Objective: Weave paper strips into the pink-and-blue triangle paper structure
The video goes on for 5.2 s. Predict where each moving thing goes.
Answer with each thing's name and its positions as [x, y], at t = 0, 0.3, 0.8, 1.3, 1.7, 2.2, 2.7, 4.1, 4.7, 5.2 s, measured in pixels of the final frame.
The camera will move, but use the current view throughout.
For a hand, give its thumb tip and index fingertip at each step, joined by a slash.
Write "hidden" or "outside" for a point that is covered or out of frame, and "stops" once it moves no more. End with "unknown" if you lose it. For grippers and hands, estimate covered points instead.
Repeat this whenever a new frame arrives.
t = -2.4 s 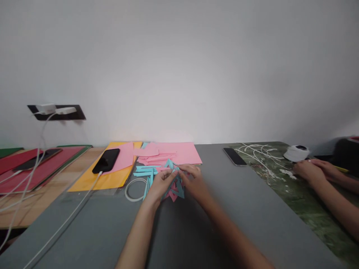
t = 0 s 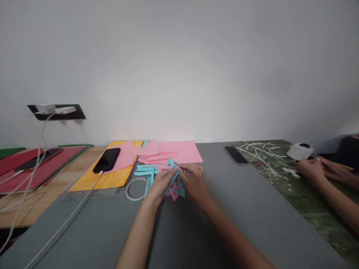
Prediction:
left hand: [179, 169]/[180, 176] [180, 169]/[180, 176] [180, 169]/[180, 177] [180, 170]/[181, 176] [180, 170]/[180, 176] [180, 171]/[182, 171] [183, 171]/[183, 176] [183, 170]/[184, 172] [181, 170]/[179, 166] [181, 172]/[178, 168]

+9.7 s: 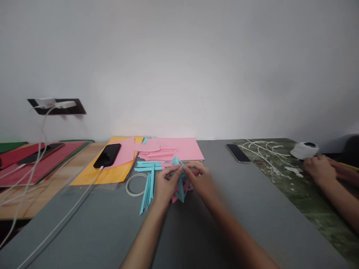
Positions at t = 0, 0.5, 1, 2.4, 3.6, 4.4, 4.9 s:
pink-and-blue triangle paper structure: [179, 182] [182, 181] [182, 181] [185, 180] [188, 161] [182, 156] [178, 157]
left hand: [183, 170]/[182, 166] [182, 170]/[184, 167] [182, 170]/[183, 169] [181, 169]/[184, 168] [172, 164]/[171, 161] [165, 166]/[164, 162] [162, 167]/[160, 163]
right hand: [185, 168]/[185, 169] [185, 167]/[184, 170] [185, 168]/[184, 170] [190, 168]/[186, 166] [209, 156]/[204, 157] [198, 164]/[200, 161] [197, 165]/[195, 158]

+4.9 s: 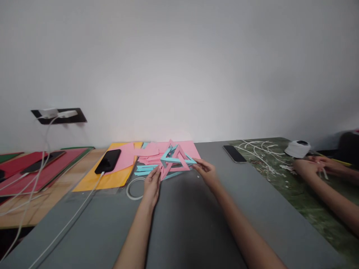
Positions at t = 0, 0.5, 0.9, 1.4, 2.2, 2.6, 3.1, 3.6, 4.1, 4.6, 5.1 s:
pink-and-blue triangle paper structure: [176, 160] [174, 160] [173, 160] [178, 168] [180, 164] [180, 169] [181, 170] [176, 165] [178, 165] [181, 165] [175, 162]
left hand: [161, 170]/[159, 167] [160, 169]/[158, 166] [156, 168]/[153, 165] [159, 168]/[157, 164] [162, 169]/[160, 164] [164, 170]/[162, 166] [165, 169]/[163, 166] [161, 168]/[160, 166] [160, 168]/[160, 166] [168, 172]/[165, 164] [170, 173]/[169, 167]

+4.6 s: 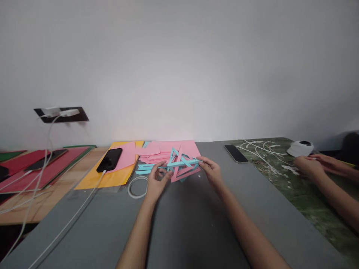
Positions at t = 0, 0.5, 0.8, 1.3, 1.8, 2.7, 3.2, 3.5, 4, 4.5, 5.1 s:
pink-and-blue triangle paper structure: [182, 164] [176, 162] [180, 164] [177, 164] [178, 164] [180, 172] [174, 171] stops
folded pink paper strip: hidden hidden hidden hidden hidden hidden hidden hidden [159, 153] [152, 151] [188, 155]
left hand: [169, 171]/[166, 163] [171, 172]/[171, 166] [174, 175]/[175, 169] [172, 176]/[173, 171] [175, 177]/[174, 173] [166, 170]/[165, 165] [150, 165]/[152, 160] [143, 165]/[144, 164] [152, 160]/[154, 158] [146, 157]/[146, 159] [169, 163]/[172, 169]
right hand: [200, 163]/[198, 159] [190, 168]/[189, 160] [191, 167]/[189, 164] [182, 175]/[190, 159] [183, 177]/[191, 158] [201, 161]/[199, 157] [196, 167]/[193, 164] [202, 164]/[196, 167] [204, 163]/[197, 170] [204, 163]/[197, 170] [194, 147]/[191, 147]

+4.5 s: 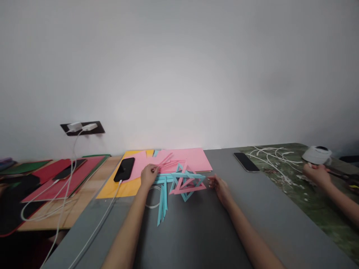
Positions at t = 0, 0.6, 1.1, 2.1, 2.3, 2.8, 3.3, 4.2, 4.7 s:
folded pink paper strip: [164, 161] [202, 169] [207, 162] [187, 173] [187, 174] [188, 173] [188, 177] [186, 174] [182, 176]
left hand: [159, 167]/[159, 169] [184, 177]/[186, 181] [177, 181]/[176, 176] [178, 183]/[175, 173] [178, 184]/[175, 173] [178, 184]/[176, 174] [178, 184]/[175, 174] [178, 184]/[176, 174] [180, 180]/[178, 174]
right hand: [216, 174]/[208, 180] [207, 163]/[204, 161] [209, 157]/[209, 158] [180, 170]/[187, 172] [181, 172]/[187, 173] [184, 174]/[184, 165] [185, 175]/[187, 174] [177, 163]/[183, 166] [173, 168]/[177, 170]

